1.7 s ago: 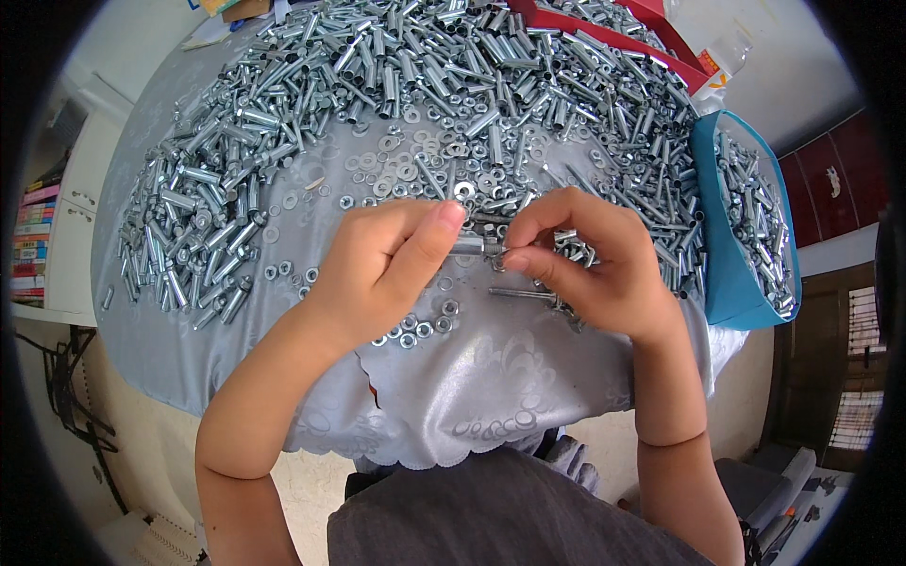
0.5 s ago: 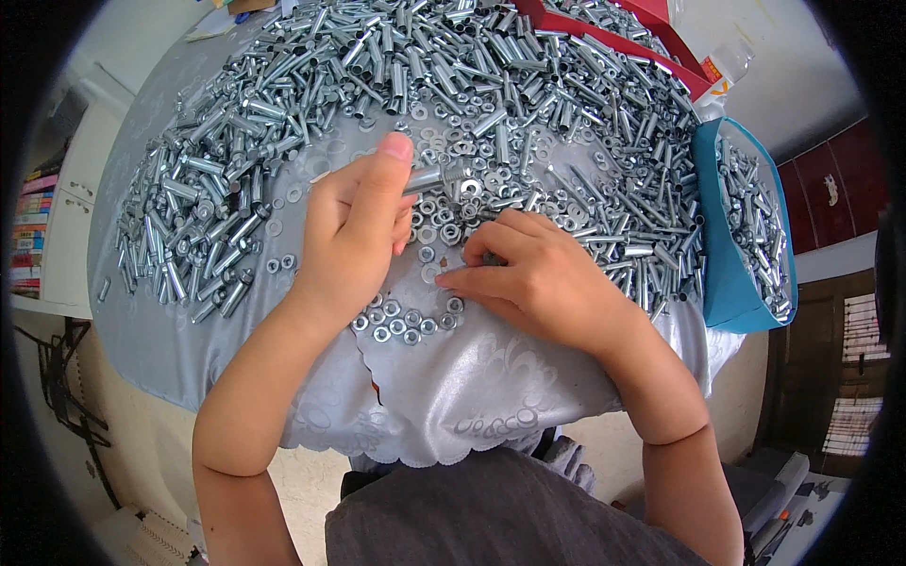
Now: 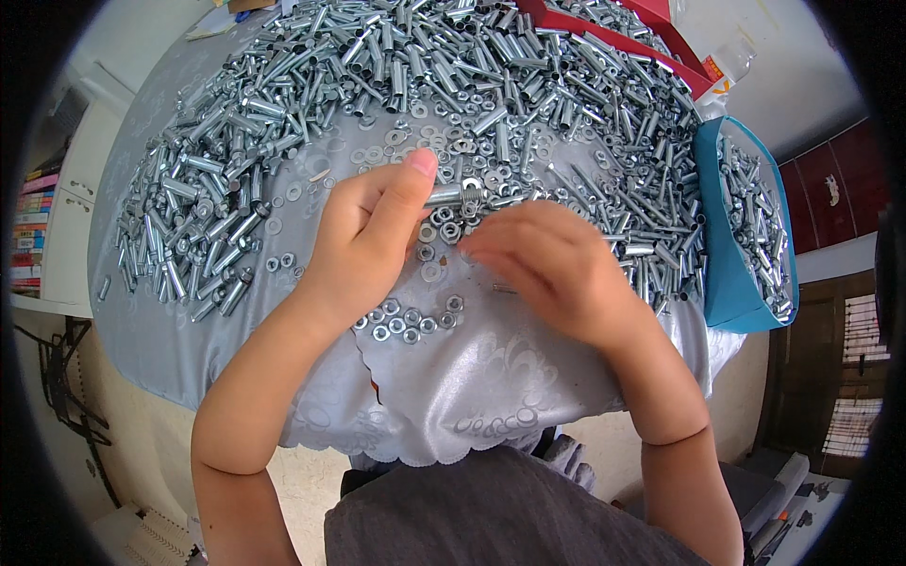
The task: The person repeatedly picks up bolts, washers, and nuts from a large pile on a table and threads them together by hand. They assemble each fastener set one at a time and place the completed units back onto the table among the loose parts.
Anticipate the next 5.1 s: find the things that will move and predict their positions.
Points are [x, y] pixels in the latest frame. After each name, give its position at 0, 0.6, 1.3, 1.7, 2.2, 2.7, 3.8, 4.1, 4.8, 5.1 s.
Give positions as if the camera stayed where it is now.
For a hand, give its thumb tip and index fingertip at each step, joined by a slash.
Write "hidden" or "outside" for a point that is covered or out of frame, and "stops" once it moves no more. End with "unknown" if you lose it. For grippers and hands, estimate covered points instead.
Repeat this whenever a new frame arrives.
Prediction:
steel sleeve anchor bolt: [444, 194] [466, 216] [469, 219] [470, 219] [475, 229] [423, 183] [454, 212] [458, 218] [462, 232] [465, 238]
small steel lock washer: [463, 249] [503, 215] [500, 219] [502, 218] [494, 232] [449, 178] [480, 210] [484, 218] [492, 231] [487, 240]
steel hex nut: [454, 303] [454, 303] [454, 303] [454, 303] [454, 303] [454, 303] [496, 210] [504, 218] [510, 231] [506, 243]
left hand: [421, 159]/[414, 224] [447, 177]/[426, 250] [451, 182]/[430, 251] [451, 180]/[430, 250] [463, 191]/[434, 258] [407, 139]/[390, 215] [442, 163]/[420, 241] [451, 165]/[420, 247] [462, 174]/[415, 255] [461, 183]/[414, 265]
right hand: [497, 263]/[485, 245] [513, 221]/[512, 201] [523, 232]/[521, 215] [526, 234]/[522, 215] [511, 246]/[509, 224] [508, 260]/[507, 214] [501, 233]/[496, 197] [507, 240]/[509, 202] [510, 258]/[516, 212] [513, 265]/[520, 221]

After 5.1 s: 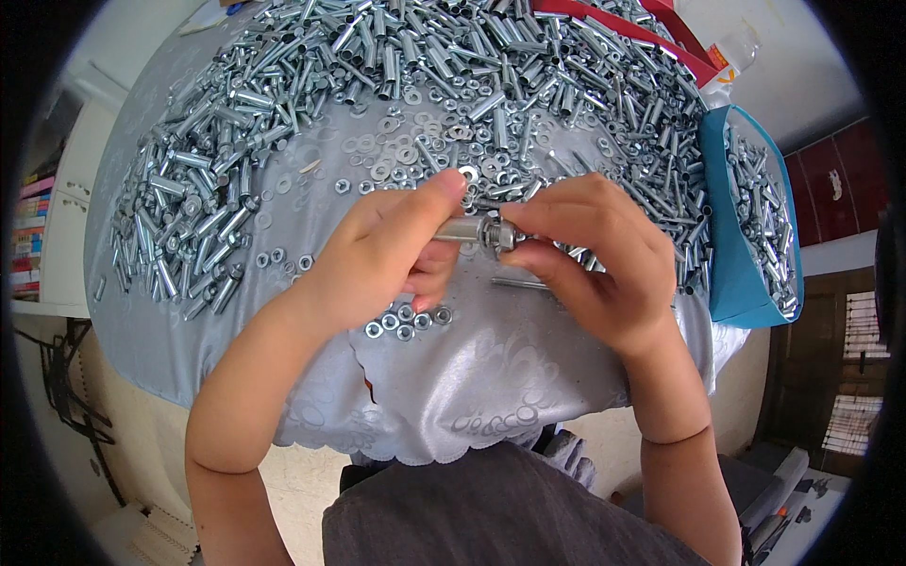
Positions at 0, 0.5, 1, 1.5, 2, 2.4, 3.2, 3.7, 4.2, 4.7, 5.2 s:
steel sleeve anchor bolt: [460, 231] [477, 247] [476, 246] [473, 238] [475, 238] [479, 234] [471, 222] hidden hidden hidden hidden
steel hex nut: [504, 236] [518, 254] [515, 251] [507, 243] [506, 244] [510, 239] [512, 223] hidden hidden hidden hidden
left hand: [455, 171]/[406, 259] [458, 204]/[420, 271] [460, 197]/[419, 273] [460, 192]/[419, 268] [459, 190]/[421, 268] [468, 200]/[441, 258] [484, 236]/[456, 209] [197, 95]/[239, 78] [473, 292]/[489, 259] [479, 288]/[484, 276] [481, 284]/[486, 269]
right hand: [512, 259]/[519, 212] [520, 276]/[535, 260] [522, 266]/[521, 232] [510, 272]/[525, 227] [520, 288]/[527, 241] [504, 263]/[513, 228] [528, 199]/[523, 276] [615, 127]/[593, 191] [621, 124]/[613, 175] [620, 155]/[630, 161] [644, 164]/[656, 165]

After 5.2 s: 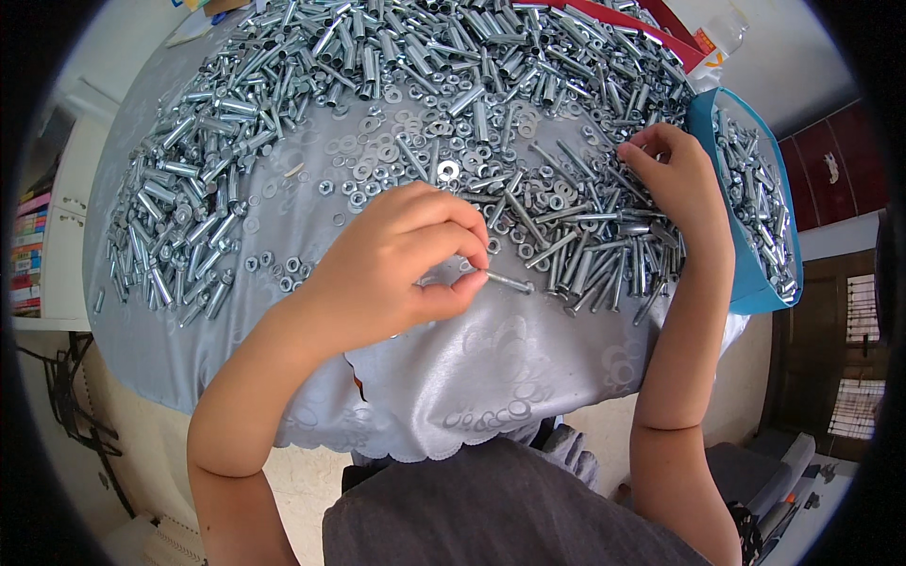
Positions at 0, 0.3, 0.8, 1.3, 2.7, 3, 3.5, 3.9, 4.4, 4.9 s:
long steel bolt: [503, 280] [466, 237] [403, 189] [383, 180] hidden [386, 186] stops
left hand: [466, 277]/[469, 262] [449, 221]/[446, 206] [378, 149]/[384, 136] [358, 127]/[387, 132] unknown
right hand: [632, 150]/[644, 151] [646, 144]/[655, 145] [610, 137]/[662, 120] [607, 145]/[653, 129] [591, 119]/[648, 87] [591, 116]/[628, 101] [615, 94]/[634, 71] [579, 111]/[618, 84] [574, 117]/[601, 108] [567, 115]/[593, 90]

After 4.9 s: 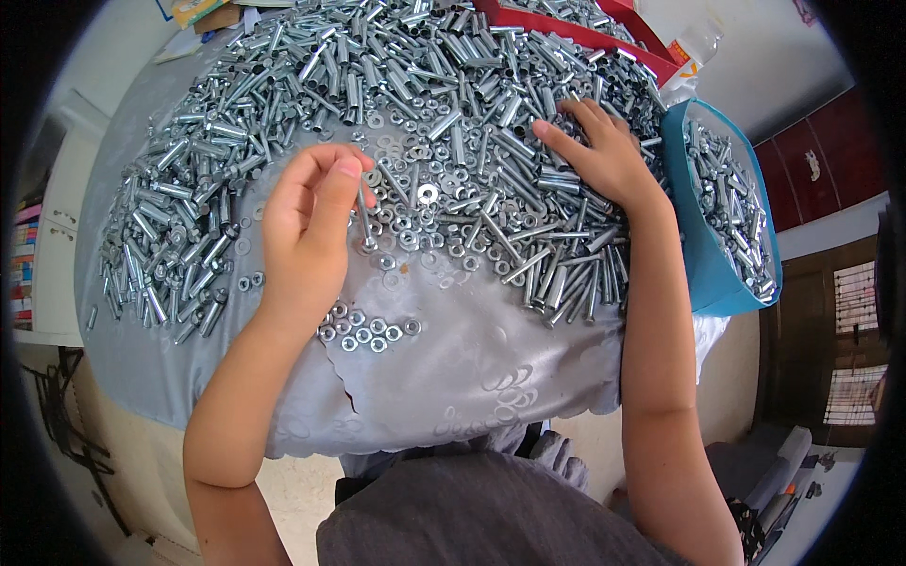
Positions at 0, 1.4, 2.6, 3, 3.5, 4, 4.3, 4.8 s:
long steel bolt: [364, 216] [365, 215] [389, 206] [393, 214] [406, 214] [394, 218] [387, 212] [410, 216]
steel tube sleeve: hidden hidden hidden [500, 177] [469, 186] [474, 178] [455, 200] [432, 218]
left hand: [348, 162]/[366, 169] [357, 167]/[369, 169] [378, 172]/[389, 201] [393, 202]/[398, 203] [411, 214]/[412, 205] [412, 216]/[410, 206] [409, 207]/[400, 203] [390, 185]/[414, 194]
right hand: [540, 135]/[566, 109] [540, 196]/[553, 127] [539, 166]/[518, 153] [516, 189]/[500, 162] [477, 208]/[473, 179] [486, 179]/[482, 167] [466, 208]/[463, 177] [440, 241]/[443, 213]

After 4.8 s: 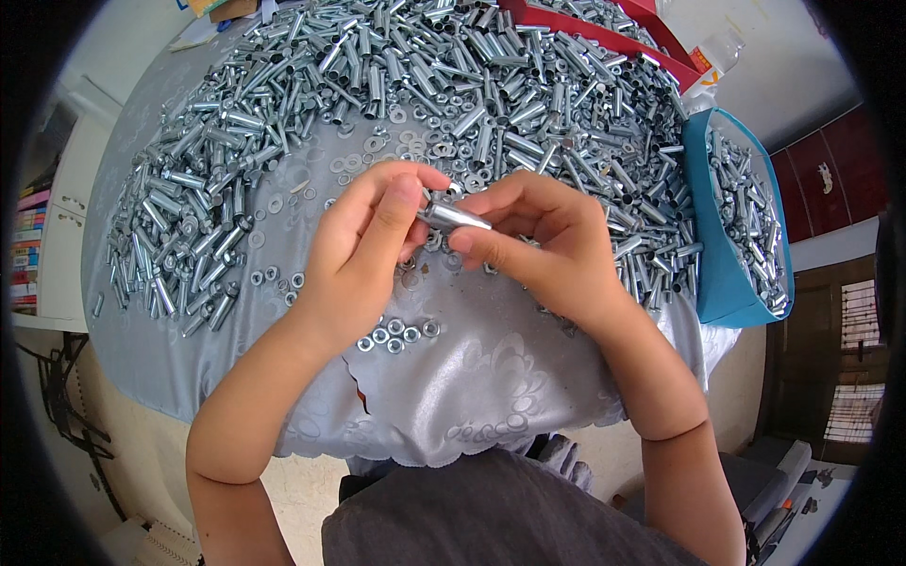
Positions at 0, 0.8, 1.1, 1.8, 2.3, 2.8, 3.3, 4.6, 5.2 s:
long steel bolt: [436, 215] [466, 228] [465, 212] [431, 179] [434, 184] [454, 217] [461, 222] [444, 191] [455, 210]
steel tube sleeve: [459, 218] [456, 228] [456, 213] [422, 182] [427, 185] [448, 218] [456, 222] [438, 194] [449, 211]
flat steel washer: hidden hidden hidden [449, 261] [453, 256] [491, 211] [477, 222] [458, 190] [468, 208]
small steel lock washer: hidden hidden hidden hidden hidden hidden hidden [491, 182] [493, 201]
left hand: [418, 182]/[440, 193] [461, 231]/[458, 221] [441, 213]/[430, 241] [393, 164]/[395, 220] [400, 174]/[406, 225] [421, 198]/[416, 253] [427, 197]/[412, 254] [412, 175]/[407, 240] [426, 188]/[412, 247]
right hand: [466, 243]/[469, 214] [462, 244]/[459, 215] [475, 234]/[475, 205] [483, 278]/[469, 260] [476, 262]/[471, 245] [500, 206]/[497, 200] [493, 231]/[485, 204] [501, 190]/[492, 178] [502, 197]/[492, 187]

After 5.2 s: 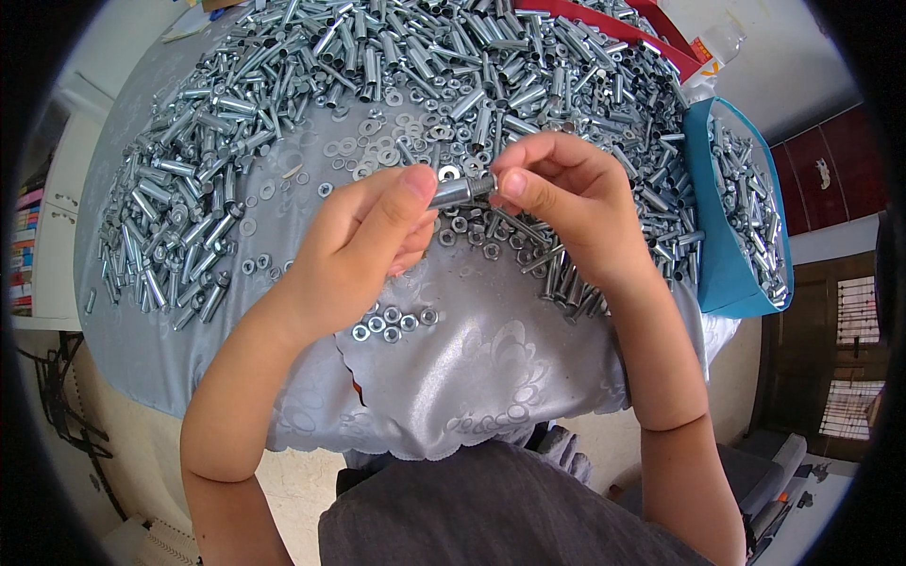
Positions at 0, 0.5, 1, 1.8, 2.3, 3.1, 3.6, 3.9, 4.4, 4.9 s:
long steel bolt: [454, 191] [457, 195] [440, 183] [422, 171] [438, 190] [481, 225] [482, 238] [479, 231] stops
steel tube sleeve: [449, 192] [451, 195] [434, 184] [416, 172] [431, 191] [479, 225] [479, 238] [476, 231] stops
flat steel washer: [469, 190] [471, 192] [458, 180] [443, 166] [458, 189] [498, 226] [498, 239] [494, 232] stops
small steel lock washer: [494, 183] [486, 191] [465, 179] [450, 165] [465, 187] [506, 228] [505, 241] [502, 237] [496, 231] [497, 230]
steel hex nut: [428, 316] [428, 316] [428, 316] [508, 180] [492, 182] [516, 228] [516, 239] [510, 233] stops
left hand: [424, 168]/[409, 231] [428, 173]/[420, 233] [394, 142]/[383, 221] [384, 132]/[367, 212] [400, 143]/[382, 226] [453, 216]/[432, 256] [462, 227]/[436, 267] [451, 216]/[424, 262] [443, 207]/[415, 257] [449, 211]/[422, 261]
right hand: [503, 178]/[492, 168] [501, 199]/[501, 182] [493, 217]/[497, 195] [506, 211]/[510, 179] [503, 215]/[494, 167] [514, 211]/[524, 226] [502, 266]/[505, 217] [502, 276]/[505, 229] [502, 251]/[505, 212] [495, 265]/[494, 212]

